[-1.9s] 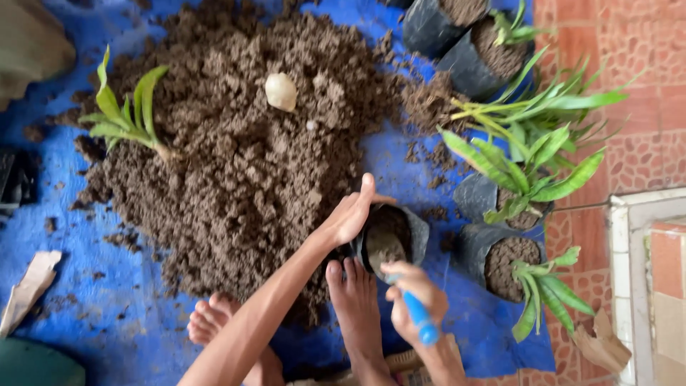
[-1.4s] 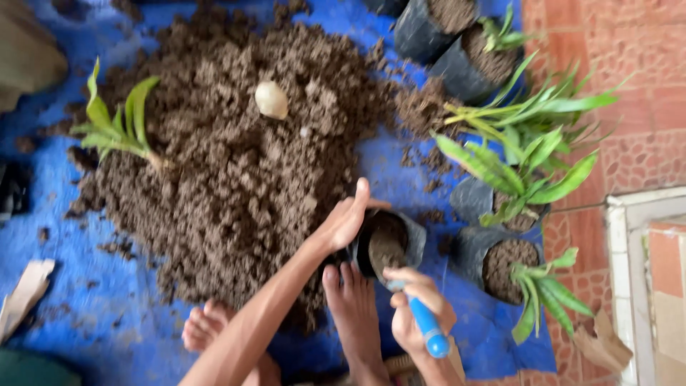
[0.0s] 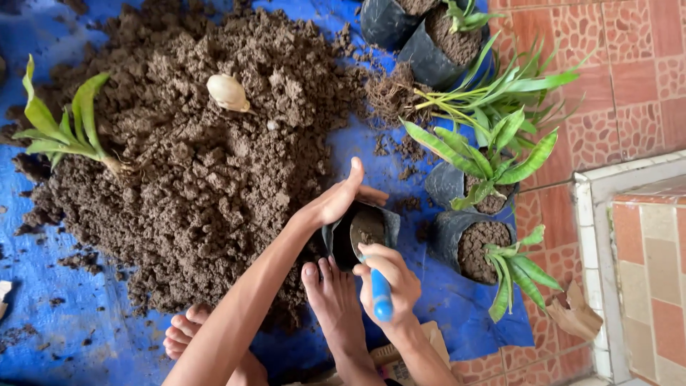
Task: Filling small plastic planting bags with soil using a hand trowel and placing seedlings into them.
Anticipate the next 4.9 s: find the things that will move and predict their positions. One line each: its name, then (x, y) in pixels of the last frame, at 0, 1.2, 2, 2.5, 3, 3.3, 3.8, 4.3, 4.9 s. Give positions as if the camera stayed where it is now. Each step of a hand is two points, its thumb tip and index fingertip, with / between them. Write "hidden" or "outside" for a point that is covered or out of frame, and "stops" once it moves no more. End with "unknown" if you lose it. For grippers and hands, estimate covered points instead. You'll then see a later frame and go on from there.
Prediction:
hand trowel with blue handle: (374, 264) (401, 247) (395, 240) (399, 240) (398, 252) (393, 244) (402, 235) (398, 236) (386, 249)
left hand: (357, 160)/(385, 199) (339, 169)/(382, 196) (332, 162)/(376, 183) (328, 160)/(379, 181) (326, 163)/(379, 185) (326, 167)/(378, 188) (324, 163)/(374, 183) (323, 162)/(373, 182) (326, 162)/(372, 178)
right hand: (317, 283)/(314, 259) (370, 257)/(373, 260) (419, 228)/(403, 262) (415, 226)/(401, 263) (407, 229)/(396, 265) (404, 229)/(393, 262) (411, 223)/(402, 254) (412, 220)/(404, 252) (388, 236)/(386, 267)

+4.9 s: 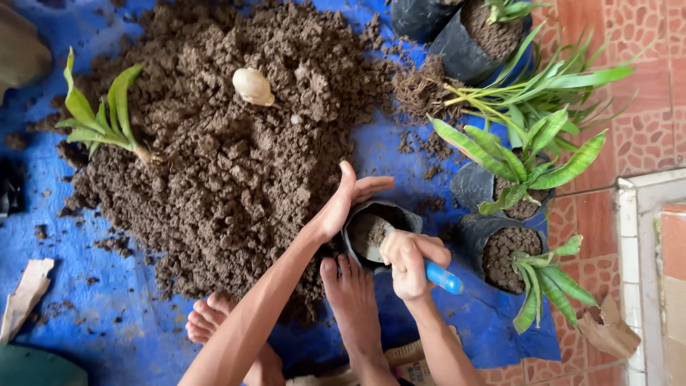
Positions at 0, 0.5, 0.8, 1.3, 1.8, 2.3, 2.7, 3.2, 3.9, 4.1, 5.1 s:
hand trowel with blue handle: (404, 253) (413, 239) (413, 251) (417, 252) (415, 245) (427, 255) (424, 258) (424, 262) (434, 270) (435, 259) (432, 263)
left hand: (345, 159)/(394, 176) (338, 157)/(382, 160) (337, 159)/(382, 163) (339, 160)/(384, 164) (343, 162)/(389, 171) stops
right hand: (406, 240)/(403, 272) (419, 229)/(411, 263) (423, 231)/(410, 263) (422, 232)/(408, 261) (428, 227)/(416, 259) (433, 241)/(430, 272) (432, 246)/(429, 275) (436, 254)/(433, 282) (441, 254)/(432, 277) (441, 251)/(433, 281) (336, 280)/(335, 255)

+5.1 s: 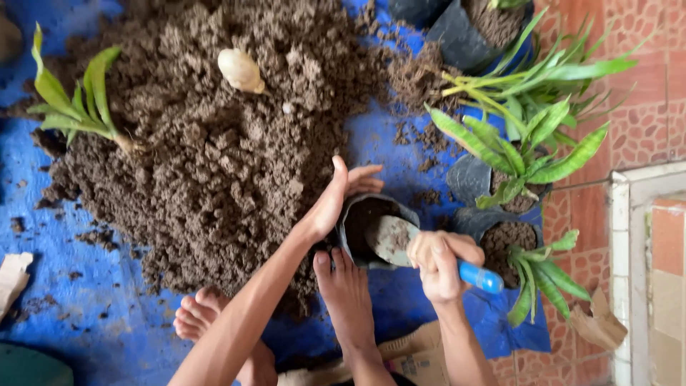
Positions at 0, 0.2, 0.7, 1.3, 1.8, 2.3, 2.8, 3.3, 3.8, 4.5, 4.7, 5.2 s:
hand trowel with blue handle: (429, 253) (434, 252) (429, 247) (420, 234) (405, 230) (412, 245) (432, 257) (436, 262) (429, 246) (484, 301) (432, 252) (397, 219)
small black plastic planting bag, partly filled with soil: (378, 231) (379, 228) (381, 229) (379, 220) (377, 223) (374, 231) (376, 235) (375, 232) (374, 225) (374, 224) (377, 225) (361, 222)
left hand: (339, 153)/(384, 162) (338, 151)/(383, 162) (337, 151)/(384, 165) (336, 149)/(383, 162) (333, 148)/(387, 161) (328, 151)/(382, 165) (330, 152)/(384, 165) (330, 151)/(383, 164) (329, 152)/(383, 164) (352, 154)/(389, 163) (365, 152)/(395, 170) (328, 157)/(364, 173)
right hand: (331, 270)/(329, 245) (330, 266)/(329, 244) (426, 233)/(423, 263) (415, 227)/(415, 257) (406, 224)/(401, 248) (422, 236)/(416, 261) (453, 243)/(439, 262) (447, 247)/(432, 270) (429, 239)/(422, 263) (495, 277)/(483, 304) (402, 256)/(402, 278) (390, 207)/(389, 225)

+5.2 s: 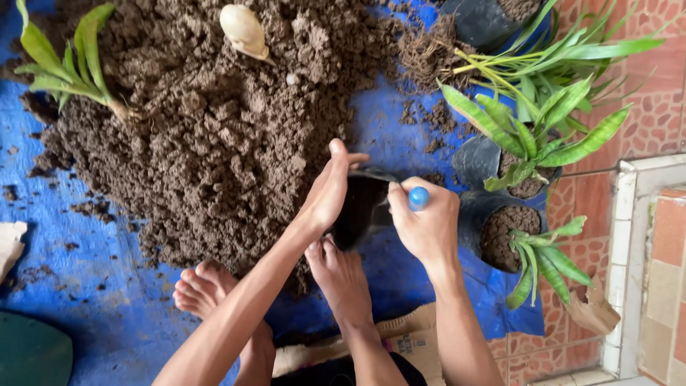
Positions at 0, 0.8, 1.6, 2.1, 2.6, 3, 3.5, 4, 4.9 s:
hand trowel with blue handle: (401, 205) (416, 245) (412, 233) (416, 220) (408, 226) (424, 233) (432, 238) (466, 262) (346, 187)
small black plastic planting bag, partly filled with soil: (364, 207) (376, 203) (381, 209) (384, 199) (384, 203) (382, 204) (378, 211) (364, 227) (364, 227)
left hand: (334, 138)/(368, 157) (331, 149)/(355, 163) (333, 148)/(356, 164) (329, 147)/(355, 163) (324, 150)/(353, 165) (333, 153)/(349, 160) (337, 155)/(353, 160) (222, 213)/(244, 204) (110, 269)/(132, 274)
right hand: (395, 192)/(393, 211) (435, 240)/(423, 263) (424, 218)/(415, 247) (419, 217)/(413, 241) (415, 226)/(412, 249) (448, 225)/(437, 251) (467, 215)/(443, 244) (550, 251)/(518, 262) (308, 237)/(308, 220)

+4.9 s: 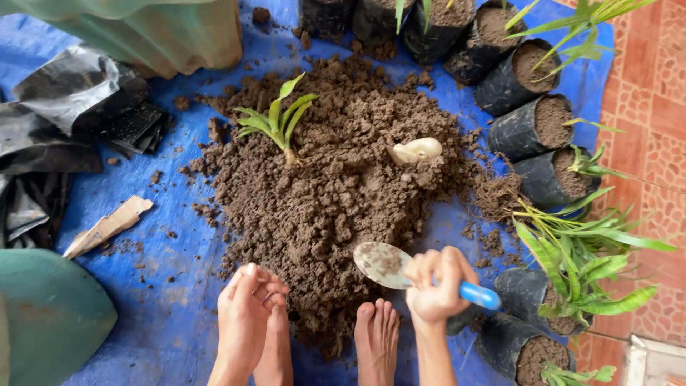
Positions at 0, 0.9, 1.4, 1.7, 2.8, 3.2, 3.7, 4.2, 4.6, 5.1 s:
hand trowel with blue handle: (422, 277) (420, 255) (418, 252) (438, 252) (425, 260) (431, 255) (419, 263) (423, 259) (455, 275) (540, 344)
left hand: (252, 270)/(265, 280) (265, 294)/(279, 294) (239, 299)/(253, 308) (238, 296)/(249, 313) (248, 300)/(262, 329) (256, 303)/(268, 314) (249, 303)/(248, 318) (259, 298)/(251, 319) (261, 293)/(256, 323) (296, 279)/(305, 302)
right hand: (377, 309)/(383, 293) (425, 231)/(424, 254) (426, 236)/(426, 255) (450, 240)/(447, 260) (448, 229)/(431, 263) (439, 234)/(434, 260) (433, 228)/(421, 257) (438, 236)/(426, 263) (509, 263)/(483, 283) (633, 352)/(586, 367)

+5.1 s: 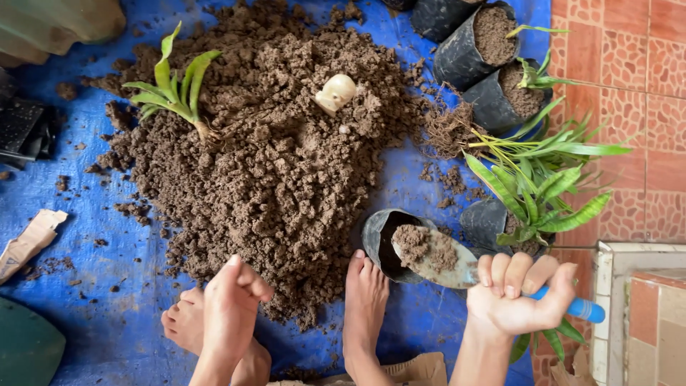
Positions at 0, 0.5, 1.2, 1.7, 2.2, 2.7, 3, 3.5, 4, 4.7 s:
hand trowel with blue handle: (488, 277) (452, 261) (456, 264) (459, 264) (454, 264) (450, 261) (447, 262) (455, 265) (456, 269) (449, 265)
small black plastic planting bag, partly filled with soil: (399, 246) (399, 246) (414, 252) (412, 250) (411, 250) (411, 250) (414, 251) (413, 254) (417, 257) (417, 248)
left hand: (233, 261)/(248, 282) (353, 204)/(377, 201) (386, 194)/(403, 204) (380, 194)/(396, 211) (376, 194)/(396, 212) (376, 198)/(397, 211) (378, 198)/(399, 209) (381, 201)/(397, 210) (383, 198)/(401, 208) (370, 202)/(391, 199)
right hand: (575, 267)/(531, 291) (499, 234)/(463, 262) (472, 240)/(462, 272) (465, 251)/(463, 274) (464, 254)/(460, 276) (467, 248)/(455, 274) (474, 246)/(454, 276) (486, 250)/(469, 278) (475, 247)/(459, 273) (476, 249)/(455, 278)

